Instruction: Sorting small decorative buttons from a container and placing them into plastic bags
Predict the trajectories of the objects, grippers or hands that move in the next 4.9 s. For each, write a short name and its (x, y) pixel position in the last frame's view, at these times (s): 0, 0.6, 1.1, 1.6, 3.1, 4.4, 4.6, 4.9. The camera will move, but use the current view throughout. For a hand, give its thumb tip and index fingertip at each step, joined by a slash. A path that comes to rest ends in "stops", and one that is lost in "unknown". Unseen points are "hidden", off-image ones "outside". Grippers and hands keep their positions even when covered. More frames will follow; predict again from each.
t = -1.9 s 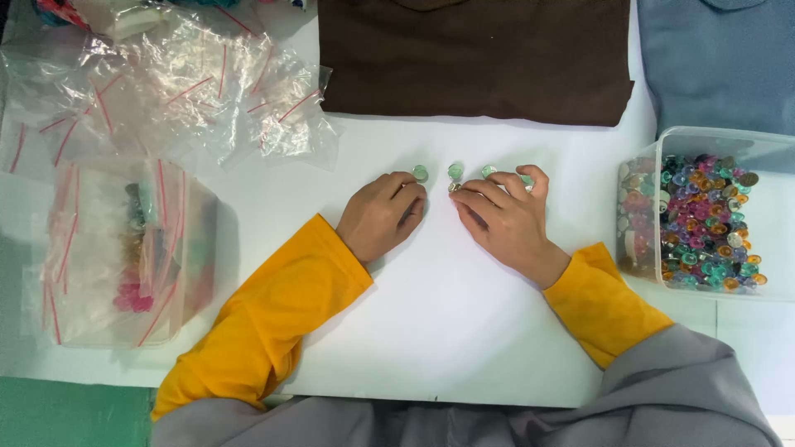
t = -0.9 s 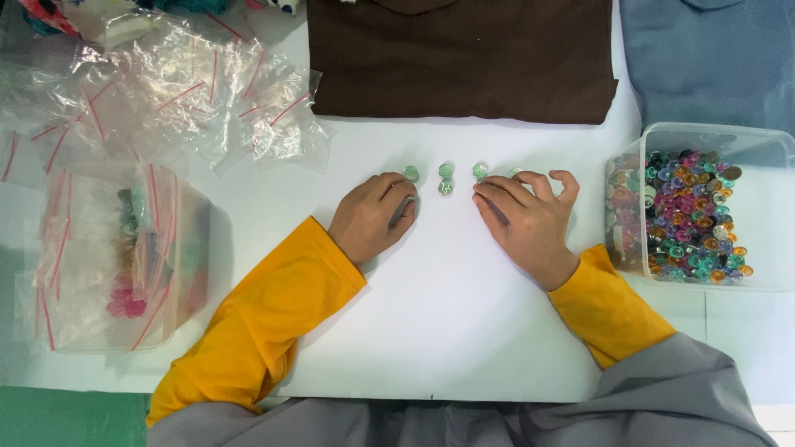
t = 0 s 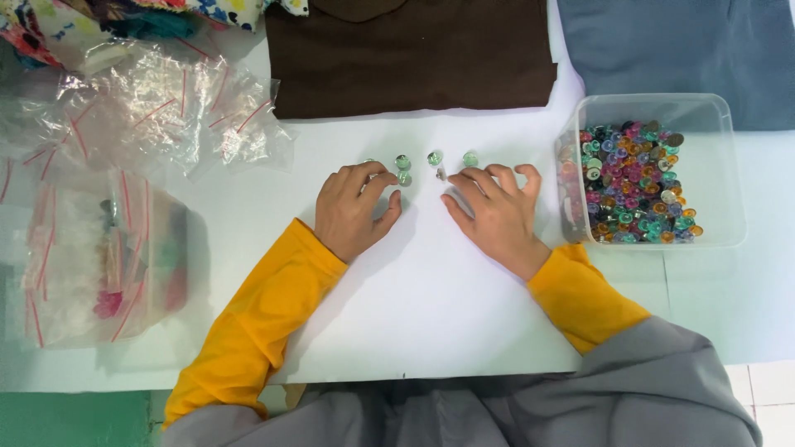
shiny silver button: (441, 175) (438, 174) (441, 172) (438, 175) (462, 166) stops
left hand: (396, 193)/(393, 180) (385, 193)/(383, 180) (395, 192)/(393, 178) (428, 183)/(429, 174) (621, 187)/(633, 170) (651, 145)/(655, 145) (656, 157)/(657, 143) (663, 165)/(663, 143)
right hand: (446, 190)/(451, 181) (441, 178)/(439, 180) (461, 182)/(462, 176) (450, 178)/(447, 181) (615, 221)/(632, 159) (696, 154)/(681, 138) (697, 157)/(676, 150) (687, 160)/(670, 155)

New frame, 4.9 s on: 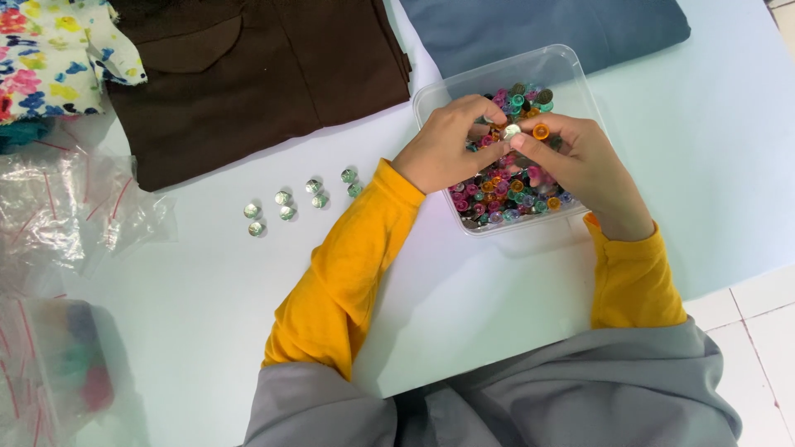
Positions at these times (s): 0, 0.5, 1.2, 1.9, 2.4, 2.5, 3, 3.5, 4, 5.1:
shiny silver button: hidden hidden hidden hidden hidden hidden hidden (478, 139) (192, 234) (210, 239)
shiny silver button: hidden hidden hidden hidden hidden (533, 149) (528, 137) (521, 138) (280, 223) (218, 223)
left hand: (508, 145)/(504, 122) (506, 143)/(501, 136) (492, 116)/(475, 117) (491, 154)/(491, 150) (500, 156)/(493, 153) (502, 154)/(502, 143) (504, 148)/(502, 144) (470, 149)/(481, 138) (190, 236)/(188, 231) (201, 241)/(204, 240)
right hand: (518, 139)/(507, 135) (515, 148)/(504, 141) (536, 128)/(525, 125) (536, 172)/(529, 157) (530, 157)/(524, 150) (537, 145)/(524, 138) (533, 138)/(524, 134) (525, 143)/(517, 138) (285, 226)/(270, 220) (209, 218)/(208, 216)

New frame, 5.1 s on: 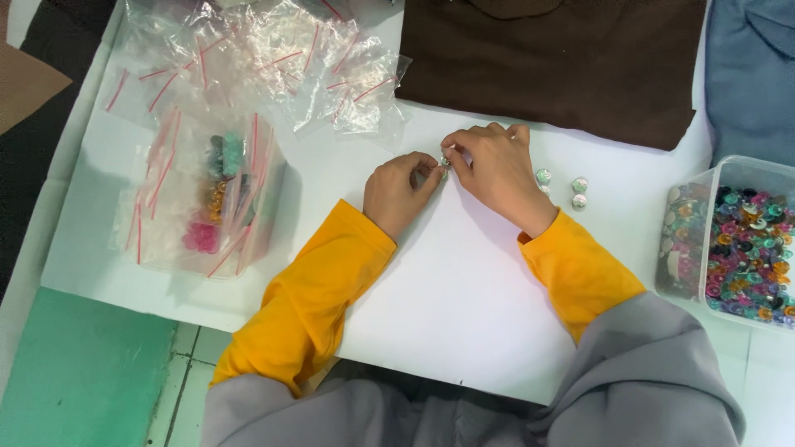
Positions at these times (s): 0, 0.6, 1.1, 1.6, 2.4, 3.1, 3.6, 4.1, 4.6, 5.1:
small clear zip bag: hidden hidden hidden (379, 129) (458, 160) (437, 181) (434, 177) (417, 165) (428, 176) (412, 166)
shiny silver button: (443, 171) hidden hidden hidden (443, 178) (443, 178) (443, 178) (451, 170) (460, 159) hidden
shiny silver button: (446, 160) hidden hidden hidden (448, 163) (448, 163) (448, 163) (456, 160) (465, 157) hidden
left hand: (438, 169)/(433, 168) (367, 137)/(365, 122) (363, 142)/(366, 141) (380, 133)/(374, 129) (425, 168)/(402, 136) (460, 198)/(446, 151) (452, 188)/(442, 155) (444, 173)/(413, 130) (456, 189)/(428, 143) (442, 170)/(402, 130)
right hand: (453, 153)/(448, 150) (380, 147)/(373, 122) (391, 141)/(384, 132) (386, 126)/(378, 121) (471, 168)/(469, 136) (456, 173)/(447, 151) (466, 156)/(455, 146) (452, 185)/(448, 186) (467, 165)/(461, 156) (473, 187)/(464, 157)

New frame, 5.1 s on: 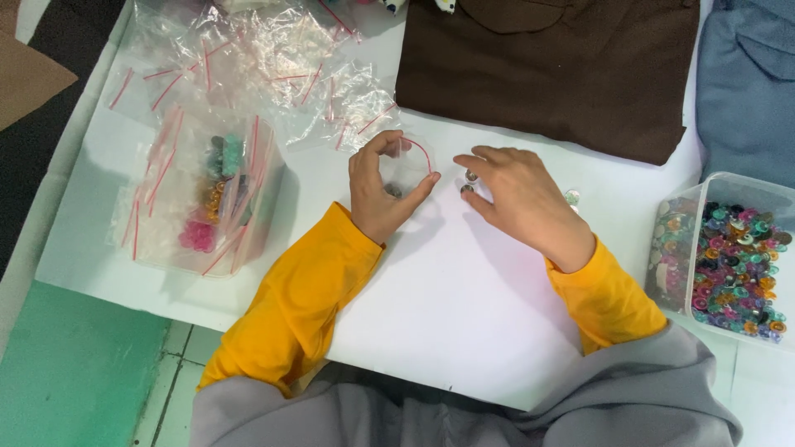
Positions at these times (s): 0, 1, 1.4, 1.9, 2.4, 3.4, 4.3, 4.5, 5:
small clear zip bag: (406, 170) (483, 196) (487, 187) (457, 141) (482, 182) (470, 152) (492, 201) (488, 179) (482, 160)
shiny silver button: (472, 175) (532, 173) hidden hidden hidden hidden hidden hidden hidden
shiny silver button: (467, 190) (543, 173) hidden hidden hidden hidden hidden hidden hidden
shiny silver button: (518, 198) (518, 198) (518, 198) (535, 180) (559, 155) hidden hidden hidden hidden
left hand: (435, 175)/(397, 134) (470, 190)/(517, 189) (469, 159)/(517, 176) (441, 110)/(485, 109) (475, 159)/(516, 164) (455, 119)/(496, 128) (492, 183)/(526, 191) (478, 151)/(520, 163) (468, 128)/(508, 139)
right hand: (465, 192)/(457, 162) (536, 177)/(530, 167) (542, 163)/(527, 147) (503, 201)/(492, 192) (548, 162)/(554, 145) (540, 210)/(534, 191) (527, 184)/(525, 166) (567, 171)/(569, 152) (546, 199)/(539, 190)

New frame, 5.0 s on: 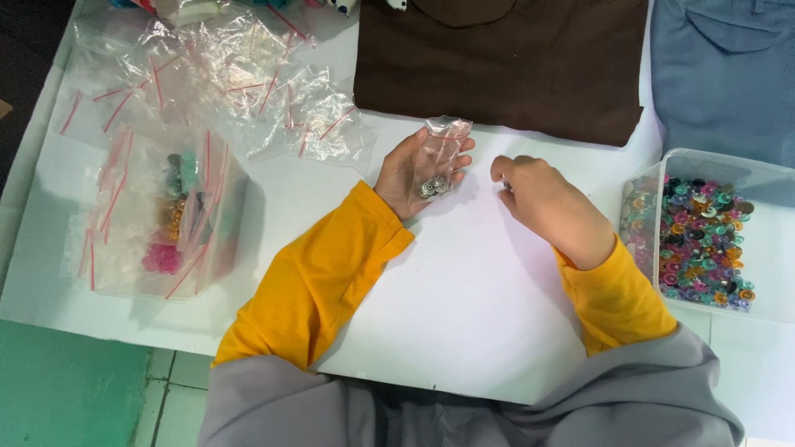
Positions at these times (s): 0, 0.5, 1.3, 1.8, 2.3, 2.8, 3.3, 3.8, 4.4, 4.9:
small clear zip bag: (441, 158) (452, 197) (444, 160) (472, 134) (464, 140) (465, 136) (466, 137) (476, 135) (482, 137) (483, 140)
left hand: (423, 127)/(466, 135) (449, 183)/(484, 184) (426, 130)/(465, 128) (466, 160)/(464, 136) (460, 159)/(454, 143) (459, 154)/(461, 146) (465, 157)/(465, 150) (473, 179)/(466, 161) (470, 173)/(468, 160) (468, 167)/(465, 155)
right hand: (507, 191)/(501, 183) (474, 176)/(471, 165) (441, 175)/(444, 169) (478, 149)/(475, 139) (469, 167)/(468, 156) (479, 161)/(476, 146) (477, 163)/(468, 149) (483, 157)/(479, 150) (475, 160)/(475, 152) (476, 159)/(472, 150)

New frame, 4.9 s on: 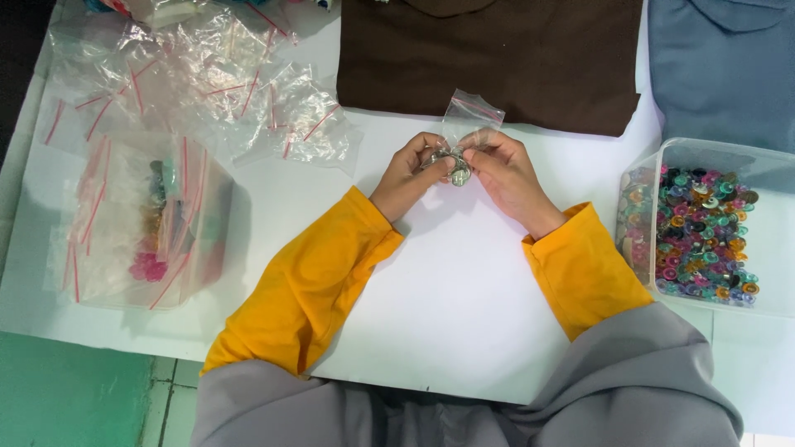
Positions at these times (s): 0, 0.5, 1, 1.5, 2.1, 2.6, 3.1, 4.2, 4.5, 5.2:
left hand: (454, 163)/(451, 150) (461, 175)/(451, 151) (466, 178)/(457, 156) (463, 174)/(454, 163) (450, 160)/(451, 155) (453, 168)/(452, 163) (456, 170)/(449, 166) (454, 158)/(456, 159) stops
right hand: (462, 154)/(457, 145) (463, 156)/(464, 147) (460, 159)/(457, 148) (463, 154)/(462, 145) (465, 148)/(462, 141) (464, 151)/(462, 141) (459, 156)/(458, 147) (469, 149)/(457, 148) (465, 147)/(469, 139) (453, 167)/(459, 133)

